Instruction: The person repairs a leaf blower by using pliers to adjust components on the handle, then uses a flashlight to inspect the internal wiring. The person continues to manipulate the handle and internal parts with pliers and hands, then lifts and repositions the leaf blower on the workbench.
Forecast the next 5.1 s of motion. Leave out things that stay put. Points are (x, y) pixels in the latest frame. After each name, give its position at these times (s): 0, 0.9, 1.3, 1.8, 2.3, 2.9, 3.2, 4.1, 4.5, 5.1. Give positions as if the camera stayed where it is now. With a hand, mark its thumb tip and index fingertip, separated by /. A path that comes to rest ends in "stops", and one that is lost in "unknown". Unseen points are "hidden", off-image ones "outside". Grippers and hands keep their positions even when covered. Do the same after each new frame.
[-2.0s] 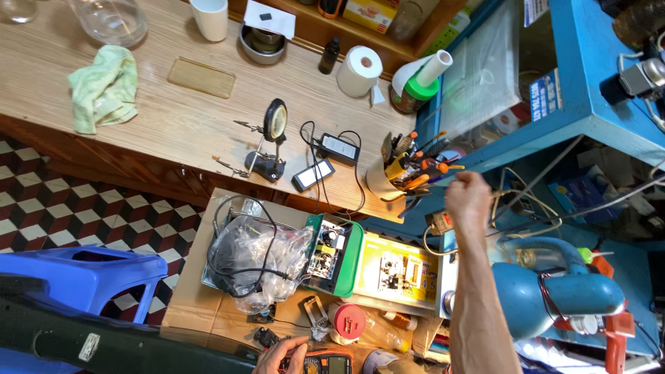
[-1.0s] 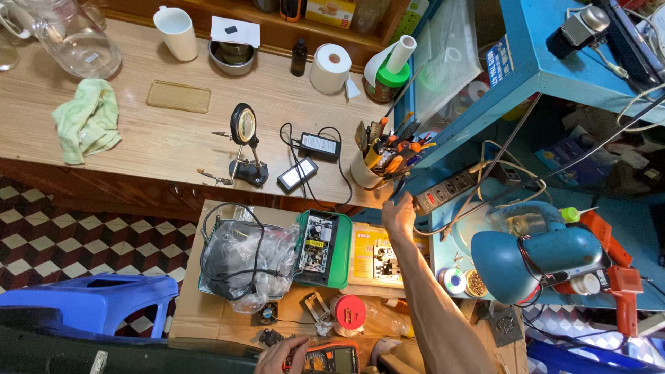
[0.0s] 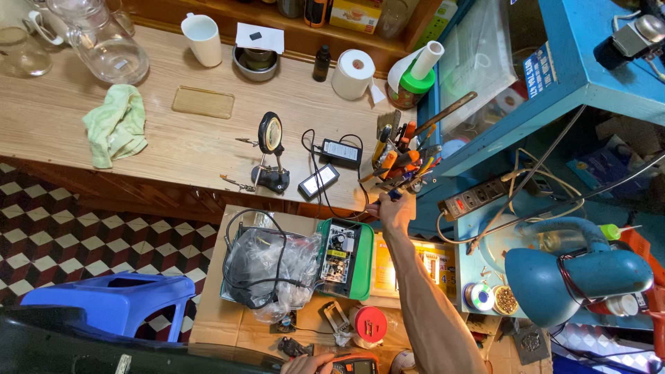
blue-handled pliers: (398, 192) (481, 228) outside outside outside outside outside outside outside outside
long dark green appliance with motor head (leaf blower): (255, 366) (250, 369) (235, 372) (235, 372) (235, 372) (220, 341) (221, 346) (215, 331) (231, 341) (237, 341)
left hand: (328, 362)/(328, 353) (300, 339)/(303, 327) (258, 372)/(266, 362) outside outside (241, 361)/(246, 343) (240, 368)/(249, 351) (237, 354)/(241, 336) (262, 363)/(261, 353) (269, 354)/(261, 349)
right hand: (381, 196)/(391, 192) (455, 238)/(479, 230) outside outside outside outside outside outside outside outside

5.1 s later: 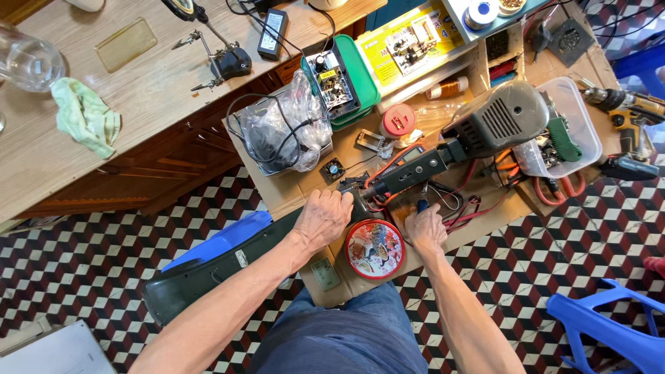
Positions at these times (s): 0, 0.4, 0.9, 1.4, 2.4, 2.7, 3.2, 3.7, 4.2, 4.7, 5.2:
blue-handled pliers: (423, 205) (417, 205) (423, 236) (338, 235) (380, 216) (395, 267) (388, 277) (361, 259) (337, 240) (333, 228) (350, 209)
long dark green appliance with motor head (leaf blower): (322, 216) (323, 215) (321, 214) (318, 217) (312, 219) (319, 217) (324, 213) (321, 216) (319, 215) (318, 214) (307, 218)
left hand: (350, 206)/(341, 206) (350, 208)/(342, 209) (342, 206)/(330, 206) (320, 206)/(324, 205) (341, 214)/(331, 201) (352, 206)/(345, 200) (350, 203)/(343, 203) (336, 200)/(328, 201) (338, 210)/(339, 218) (335, 201)/(338, 210) (336, 217)/(330, 199)
right hand: (412, 210)/(433, 211) (404, 207)/(434, 204) (416, 230)/(414, 242) (336, 236)/(329, 235) (377, 218)/(387, 226) (389, 263)/(390, 271) (384, 273)/(381, 282) (357, 258)/(350, 262) (338, 226)/(323, 234) (342, 211)/(318, 228) (323, 201)/(351, 215)

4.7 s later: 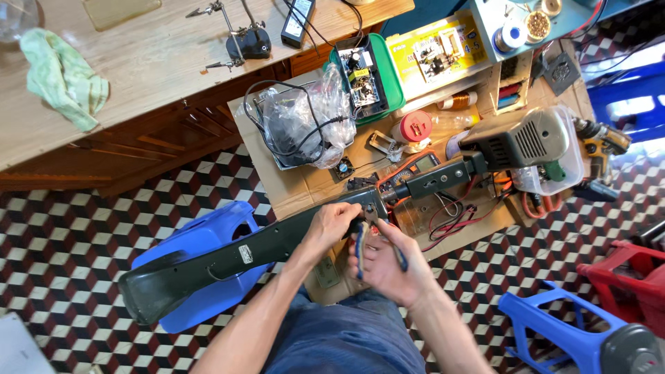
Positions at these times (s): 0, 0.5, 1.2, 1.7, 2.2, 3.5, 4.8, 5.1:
blue-handled pliers: (373, 238) (386, 219) (417, 243) (390, 260) (380, 250) hidden (378, 259) (378, 259)
long dark green appliance with motor head (leaf blower): (335, 217) (321, 220) (332, 222) (348, 226) (349, 222) (332, 225) (339, 220) (329, 218)
left hand: (359, 206)/(358, 215) (364, 224)/(357, 205) (372, 221)/(371, 209) (371, 219)/(374, 214) (372, 212)/(362, 213) (335, 204)/(352, 199) (335, 221)/(350, 202) (330, 222)/(339, 191)
right hand: (383, 221)/(359, 237) (362, 209)/(389, 226) (438, 259)/(450, 252) (386, 267)/(379, 261) (390, 268)/(394, 256) (370, 213)/(379, 223) (370, 207)/(379, 220) (374, 216)/(380, 224)

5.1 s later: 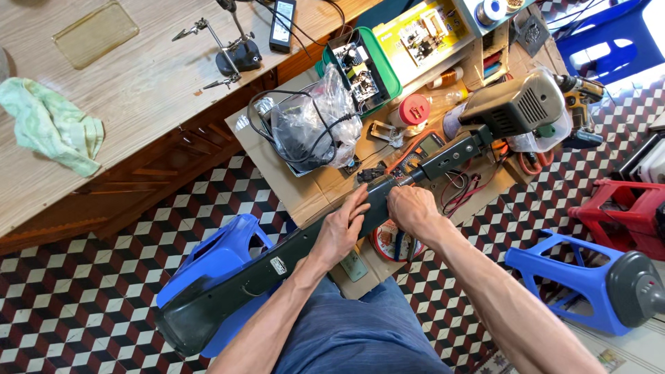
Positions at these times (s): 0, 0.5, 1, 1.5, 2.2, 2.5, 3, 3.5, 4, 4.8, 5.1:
blue-handled pliers: (402, 242) (402, 242) (402, 242) (402, 242) (402, 242) (402, 242) (402, 242) (413, 231) (415, 242) (404, 251) (413, 247)
long dark green appliance with motor head (leaf blower): (354, 213) (353, 210) (358, 207) (355, 209) (357, 208) (357, 208) (356, 209) (371, 215) (366, 208) stops
left hand: (360, 217)/(362, 185) (364, 213)/(362, 188) (362, 208)/(361, 192) (361, 207)/(362, 192) (362, 206)/(364, 194) (360, 205)/(362, 194) (362, 207)/(364, 196) (392, 206)/(388, 191) (388, 194)/(382, 189) (384, 182)/(371, 194) (388, 187)/(376, 187)
right hand: (394, 201)/(401, 208) (389, 196)/(400, 204) (391, 199)/(395, 205) (387, 193)/(397, 202) (392, 205)/(395, 200) (386, 196)/(394, 205) (389, 205)/(393, 206) (407, 234)/(430, 231) (428, 242)/(411, 237) (414, 262)/(398, 268) (419, 256)/(403, 260)

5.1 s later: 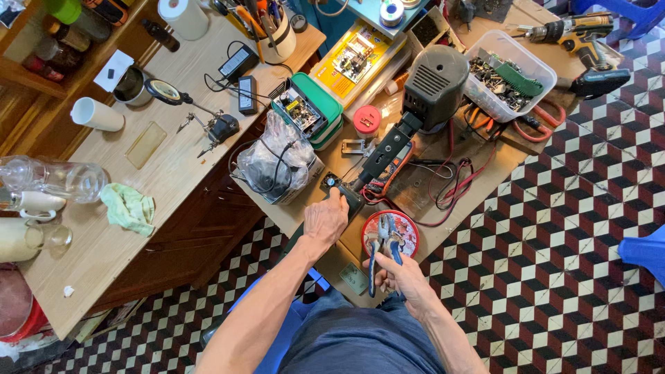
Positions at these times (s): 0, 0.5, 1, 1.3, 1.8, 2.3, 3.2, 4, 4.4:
blue-handled pliers: (383, 249) (377, 251) (363, 250) (341, 238) (329, 223) (324, 211) (322, 215) (339, 213) (337, 209)
left hand: (345, 197)/(335, 199) (346, 192)/(338, 201) (336, 191)/(335, 207) (335, 214)/(341, 229) (339, 209)/(344, 225) (336, 211)/(333, 228) (336, 215)/(349, 222) (335, 222)/(337, 233) (339, 214)/(344, 198)
right hand: (378, 255)/(368, 262) (374, 254)/(364, 258) (361, 249)/(355, 250) (343, 242)/(334, 246) (339, 218)/(324, 221) (340, 202)/(320, 219) (311, 234)/(350, 207) (336, 213)/(353, 246) (350, 227)/(364, 213)

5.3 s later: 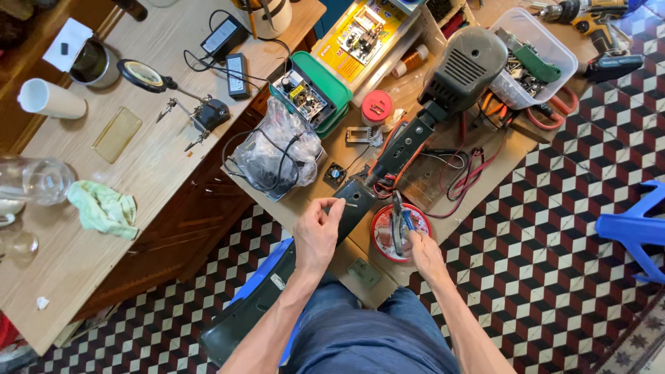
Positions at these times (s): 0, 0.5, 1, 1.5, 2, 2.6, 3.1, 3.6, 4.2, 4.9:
small metal bolt: (348, 205) (397, 219) (408, 241) (403, 235) (412, 237) (413, 234) (414, 237) (415, 224) (420, 221) (422, 236)
small black knob: hidden hidden (393, 231) (398, 234) (405, 235) (407, 232) (409, 235) hidden hidden hidden
left hand: (343, 205)/(337, 207) (388, 229)/(394, 239) (389, 234)/(396, 211) (395, 236)/(399, 209) (398, 238)/(392, 205) (401, 234)/(408, 223) (406, 235)/(411, 226) (410, 232)/(414, 220) (400, 227)/(410, 219) (418, 244)/(415, 235)
right hand: (410, 234)/(404, 239) (400, 231)/(393, 218) (409, 249)/(409, 237) (408, 242)/(405, 235) (414, 245)/(410, 231) (419, 242)/(412, 230) (417, 244)/(417, 242) (415, 229)/(413, 230) (439, 229)/(421, 224) (436, 249)/(421, 235)

